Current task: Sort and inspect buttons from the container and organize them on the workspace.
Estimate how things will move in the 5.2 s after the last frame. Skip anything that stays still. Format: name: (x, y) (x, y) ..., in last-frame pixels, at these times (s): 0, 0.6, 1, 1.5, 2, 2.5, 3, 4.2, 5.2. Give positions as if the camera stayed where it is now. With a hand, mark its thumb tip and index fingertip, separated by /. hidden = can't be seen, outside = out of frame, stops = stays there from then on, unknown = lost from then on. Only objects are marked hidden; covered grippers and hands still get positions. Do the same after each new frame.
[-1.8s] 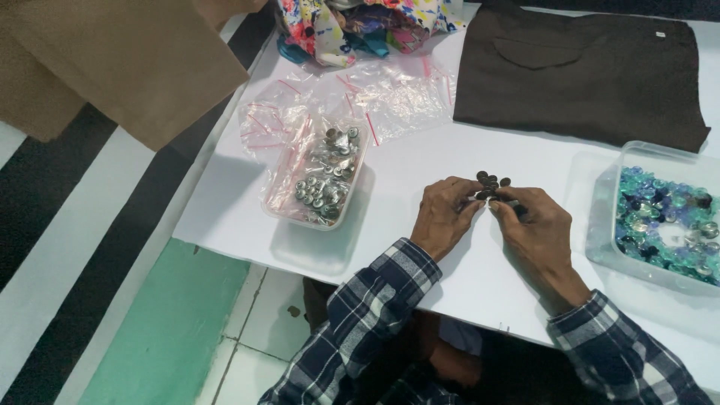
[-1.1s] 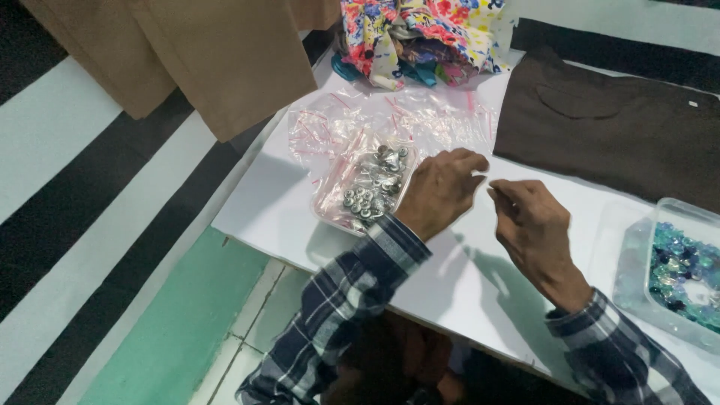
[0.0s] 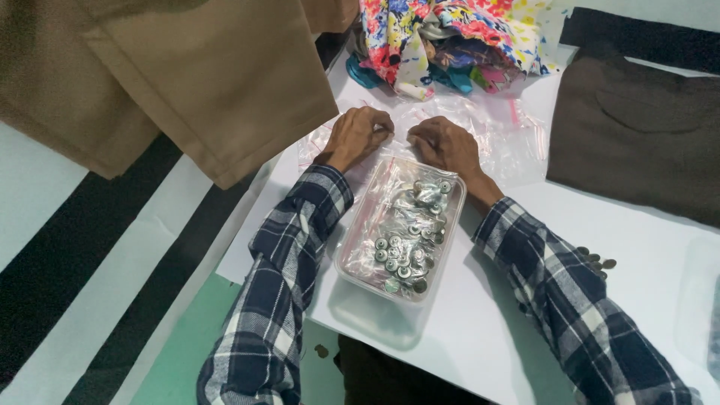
small clear zip bag: hidden (413, 116) (424, 108) (459, 70) (564, 105) (564, 148) (557, 143) (590, 136) (561, 138)
left hand: (384, 133)/(392, 129) (406, 124)/(411, 96) (406, 119)/(411, 109) (451, 97)/(435, 76) (562, 87)/(553, 79) (535, 143)/(534, 134) (526, 133)/(525, 128) (550, 159)/(554, 150) (551, 163)/(553, 161)
right hand: (411, 139)/(407, 131) (422, 124)/(421, 122) (440, 110)/(438, 104) (466, 89)/(465, 87) (563, 138)/(558, 123) (600, 159)/(602, 152) (591, 154)/(585, 150) (569, 163)/(569, 145) (581, 162)/(574, 156)

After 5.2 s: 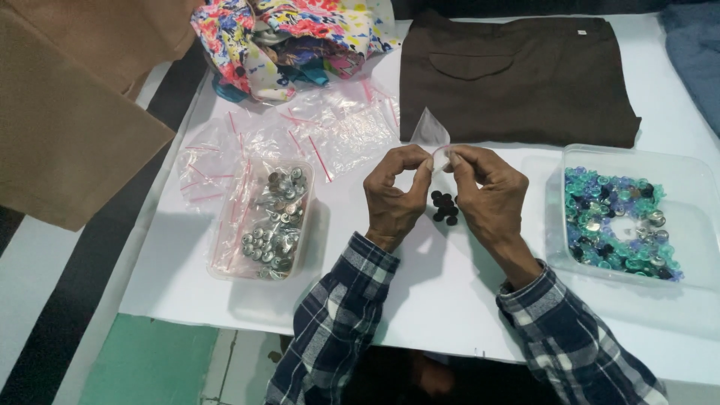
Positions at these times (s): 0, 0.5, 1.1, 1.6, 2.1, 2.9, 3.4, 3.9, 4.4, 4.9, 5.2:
small clear zip bag: (431, 135) (422, 132) (444, 143) (436, 165) (422, 170) (418, 163) (414, 161) (405, 160) (402, 162) (396, 159) (394, 160)
dark round button: (460, 201) (460, 201) (460, 201) (460, 201) (460, 201) (460, 201) (460, 201) (452, 191) (445, 184) (450, 185) (439, 168)
left hand: (431, 159)/(431, 157) (427, 159)/(431, 148) (432, 154)/(447, 148) (419, 150)/(425, 151) (416, 138)/(409, 136) (413, 145)/(415, 148) (403, 138)/(403, 139) (399, 138)/(398, 143) (398, 144)/(398, 145) (384, 122)/(391, 135) (376, 126)/(387, 134)
right hand: (454, 153)/(447, 148) (455, 167)/(446, 151) (445, 171)/(444, 164) (446, 178)/(443, 173) (436, 168)/(431, 166) (441, 174)/(433, 171) (440, 162)/(429, 145) (458, 192)/(439, 179) (457, 191)/(440, 178) (455, 189)/(447, 186) (440, 171)/(440, 166)

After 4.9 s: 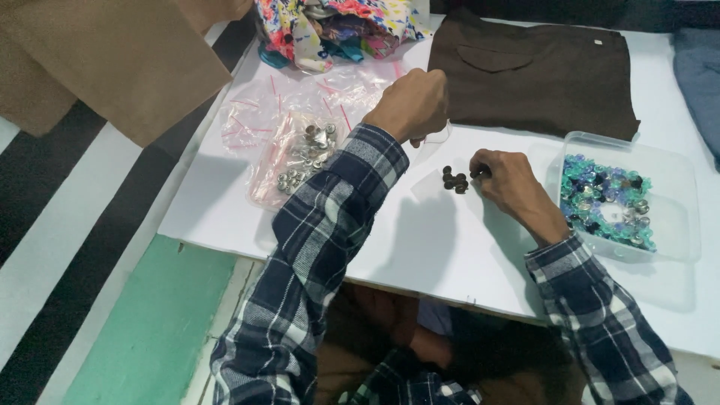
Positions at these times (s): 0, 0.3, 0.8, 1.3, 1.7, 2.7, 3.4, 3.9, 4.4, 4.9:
small clear zip bag: (434, 136) (432, 137) (432, 138) (441, 145) (454, 149) (440, 144) (441, 146) (443, 158) (436, 152) (437, 151)
dark round button: (478, 172) (476, 148) (444, 128) (438, 149) (454, 163) (440, 156) (442, 157) hidden hidden hidden
dark round button: (460, 189) (460, 189) (460, 189) (460, 189) (460, 189) (457, 189) (460, 192) (454, 133) hidden hidden
left hand: (428, 100)/(433, 113) (421, 102)/(429, 112) (440, 106)/(434, 105) (436, 115)/(441, 133) (438, 111)/(452, 124) (429, 117)/(428, 133) (433, 117)/(447, 130) (442, 123)/(438, 142) (429, 119)/(442, 131) (429, 123)/(440, 134)
right hand: (482, 177)/(474, 173) (476, 151)/(476, 147) (452, 130)/(442, 119) (474, 136)/(451, 116) (482, 143)/(469, 129) (464, 197)/(458, 183) (467, 202)/(461, 189) (476, 134)/(465, 137) (491, 146)/(476, 140) (464, 189)/(460, 178)

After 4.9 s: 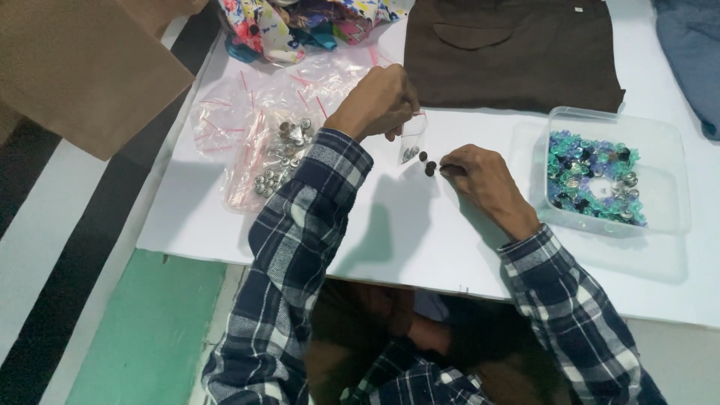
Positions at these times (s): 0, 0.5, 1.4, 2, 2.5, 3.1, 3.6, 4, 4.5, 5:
small clear zip bag: (412, 138) (417, 145) (393, 136) (396, 137) (401, 149) (393, 143) (398, 147) (399, 142) (416, 134) (410, 130)
dark round button: (443, 168) (427, 128) hidden hidden hidden hidden hidden hidden hidden hidden
dark round button: (429, 172) (429, 172) (429, 167) (432, 161) (404, 124) hidden hidden hidden hidden hidden
dark round button: (423, 156) (423, 156) (423, 156) (423, 156) (423, 156) (421, 161) (418, 134) hidden hidden hidden
left hand: (400, 109)/(414, 120) (409, 112)/(425, 126) (383, 106)/(397, 119) (390, 106)/(401, 117) (396, 115)/(411, 124) (381, 116)/(398, 115) (391, 121)/(406, 122) (391, 116)/(406, 118) (422, 116)/(424, 93) (428, 120)/(428, 109)
right hand: (445, 174)/(440, 163) (430, 131)/(424, 120) (432, 173)/(427, 162) (434, 163)/(433, 156) (412, 129)/(402, 123) (427, 165)/(420, 153) (424, 132)/(419, 128) (421, 125)/(421, 105) (427, 120)/(429, 117) (426, 119)/(428, 112)

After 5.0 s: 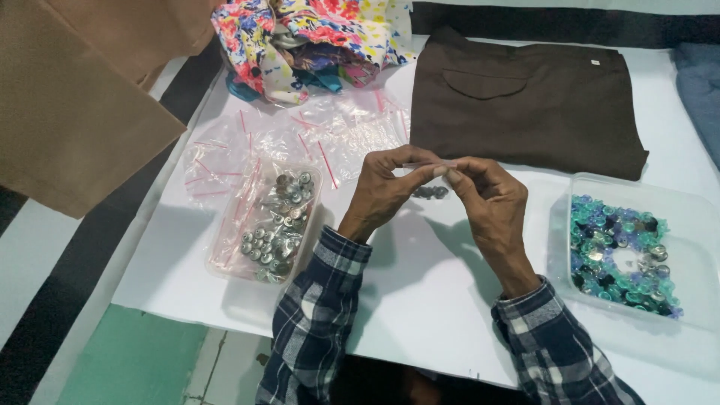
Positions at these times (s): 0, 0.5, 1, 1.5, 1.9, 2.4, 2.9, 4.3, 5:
small clear zip bag: (431, 182) (434, 192) (441, 170) (278, 213) (278, 219) (292, 209) (293, 211) (292, 229) hidden
left hand: (451, 175)/(451, 164) (452, 180)/(453, 172) (440, 160)/(442, 150) (258, 200)/(255, 197) (269, 203)/(260, 179) (292, 188)/(293, 167) (289, 192)/(291, 170) (584, 228)/(599, 231) (567, 229)/(575, 235)
right hand: (447, 172)/(449, 164) (459, 174)/(457, 171) (441, 187)/(441, 162) (297, 216)/(308, 218) (297, 230)/(276, 203) (288, 215)/(288, 176) (288, 213)/(288, 179) (637, 228)/(619, 225) (626, 209)/(607, 206)

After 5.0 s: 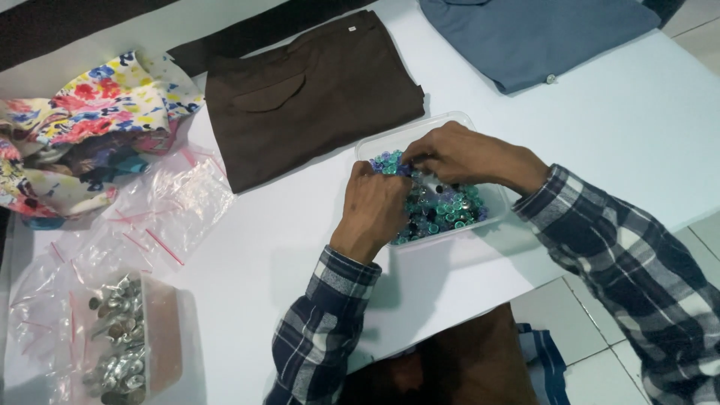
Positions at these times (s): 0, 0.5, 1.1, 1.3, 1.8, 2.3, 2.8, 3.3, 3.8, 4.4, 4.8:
left hand: (389, 205)/(400, 204) (396, 197)/(410, 198) (406, 182)/(421, 173) (404, 182)/(421, 169) (408, 183)/(423, 169) (409, 184)/(425, 167) (406, 182)/(423, 167) (407, 178)/(423, 162) (409, 185)/(426, 168) (410, 183)/(427, 170) (420, 184)/(434, 166)
right hand: (417, 164)/(408, 166) (443, 159)/(436, 159) (432, 161)/(422, 152) (440, 168)/(432, 164) (443, 156)/(439, 154) (446, 184)/(436, 175) (454, 194)/(440, 191) (448, 161)/(436, 156) (447, 163)/(438, 164) (456, 173)/(443, 171) (437, 174)/(428, 179)

